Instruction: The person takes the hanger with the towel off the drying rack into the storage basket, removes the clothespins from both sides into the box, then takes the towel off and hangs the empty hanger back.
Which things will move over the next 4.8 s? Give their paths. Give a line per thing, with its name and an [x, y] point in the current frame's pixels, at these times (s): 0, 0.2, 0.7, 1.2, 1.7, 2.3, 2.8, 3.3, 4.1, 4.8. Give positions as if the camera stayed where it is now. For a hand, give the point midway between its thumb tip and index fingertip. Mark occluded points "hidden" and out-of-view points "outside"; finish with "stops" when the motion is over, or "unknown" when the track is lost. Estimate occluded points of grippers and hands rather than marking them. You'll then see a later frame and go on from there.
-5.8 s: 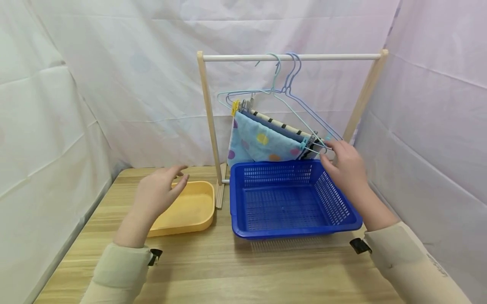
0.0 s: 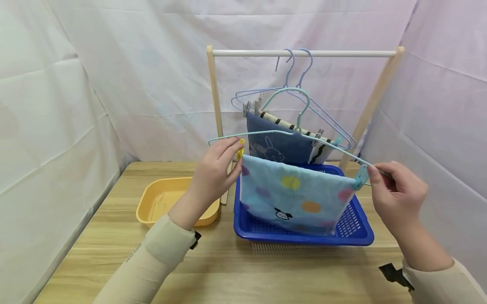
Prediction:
mint green wire hanger: [297, 133] [295, 138] [295, 140] [293, 141] [292, 143] [294, 141] [293, 138] [297, 135] [305, 133] [305, 134]
yellow clothespin: [241, 149] [240, 152] [240, 158] [240, 160] [239, 164] [237, 168] [234, 169] [234, 169] [233, 167] [229, 166]
left hand: [242, 152] [242, 152] [240, 155] [238, 166] [240, 163] [236, 167] [231, 170] [231, 171] [228, 171] [219, 169]

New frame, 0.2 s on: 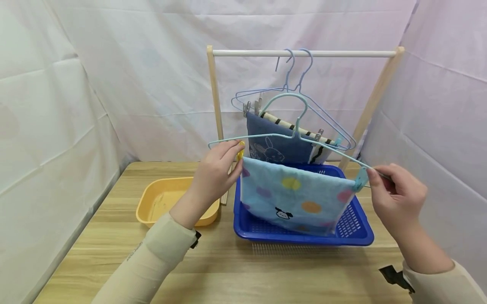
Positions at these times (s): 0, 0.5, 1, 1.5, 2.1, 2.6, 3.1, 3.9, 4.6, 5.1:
mint green wire hanger: [295, 138] [295, 140] [293, 141] [292, 143] [294, 141] [293, 138] [297, 136] [305, 133] [305, 135] [301, 134]
yellow clothespin: [240, 152] [241, 158] [240, 160] [239, 164] [237, 168] [234, 169] [234, 169] [234, 168] [229, 166] [214, 169]
left hand: [242, 152] [240, 155] [239, 166] [240, 164] [236, 167] [231, 170] [231, 171] [228, 171] [219, 169] [206, 172]

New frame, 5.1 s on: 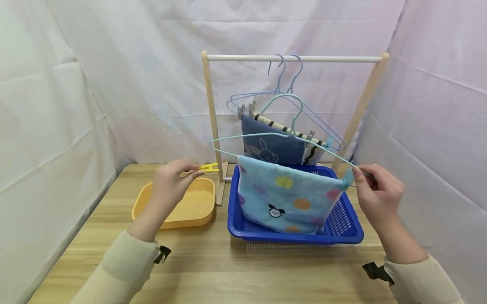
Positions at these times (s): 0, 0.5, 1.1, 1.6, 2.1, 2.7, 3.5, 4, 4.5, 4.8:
mint green wire hanger: [292, 135] [293, 137] [290, 140] [284, 141] [281, 141] [281, 141] [285, 136] stops
yellow clothespin: [208, 168] [194, 180] [187, 191] [186, 195] [185, 203] [187, 205] [182, 207] stops
turquoise clothespin: [348, 179] [348, 179] [346, 182] [340, 182] [336, 182] [336, 182] [341, 178] stops
left hand: [201, 172] [187, 183] [183, 195] [183, 196] [186, 204] [186, 205] [202, 187] [229, 182] [264, 180] [284, 180]
right hand: [358, 169] [359, 171] [355, 173] [347, 173] [345, 172] [344, 172] [350, 167] [349, 165] stops

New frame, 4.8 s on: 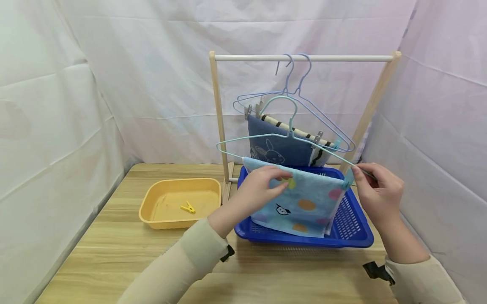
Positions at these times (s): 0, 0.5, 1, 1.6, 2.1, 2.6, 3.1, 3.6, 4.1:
light blue polka-dot towel: [292, 198] [290, 202] [291, 204] [292, 214] [289, 212] [286, 211] [286, 207] [286, 209] [285, 204]
turquoise clothespin: [348, 179] [345, 180] [345, 180] [340, 179] [338, 180] [330, 181] [323, 179] [320, 181] [318, 176]
left hand: [291, 182] [320, 182] [338, 177] [346, 178] [347, 179] [339, 179] [324, 177] [319, 182] [315, 175]

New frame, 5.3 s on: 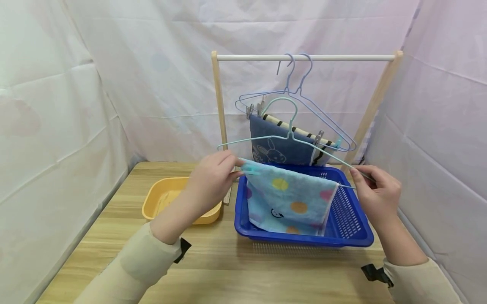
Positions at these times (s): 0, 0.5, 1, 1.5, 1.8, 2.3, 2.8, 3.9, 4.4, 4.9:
turquoise clothespin: [250, 170] [225, 169] [211, 165] [190, 173] [179, 188] [171, 201] [168, 209] [164, 208] stops
left hand: [243, 170] [216, 170] [200, 168] [183, 175] [175, 188] [168, 203] [165, 207] [201, 176] [223, 170] [235, 165]

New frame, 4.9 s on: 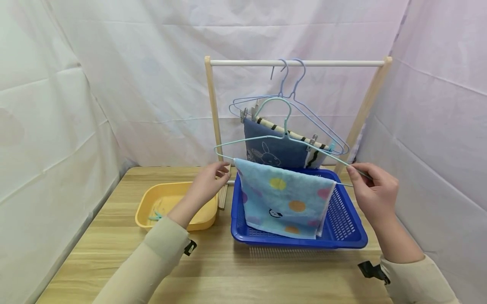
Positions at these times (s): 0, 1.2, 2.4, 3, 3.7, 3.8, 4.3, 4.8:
mint green wire hanger: [286, 138] [288, 137] [310, 129] [328, 128] [343, 132] [346, 132] [354, 137] [366, 134]
light blue polka-dot towel: [283, 198] [284, 202] [282, 193] [281, 191] [281, 191] [281, 191] [278, 192] [276, 184]
left hand: [230, 170] [239, 177] [236, 186] [235, 189] [232, 190] [232, 190] [227, 191] [224, 191]
right hand: [352, 168] [353, 167] [375, 165] [392, 169] [414, 175] [415, 175] [429, 179] [438, 182]

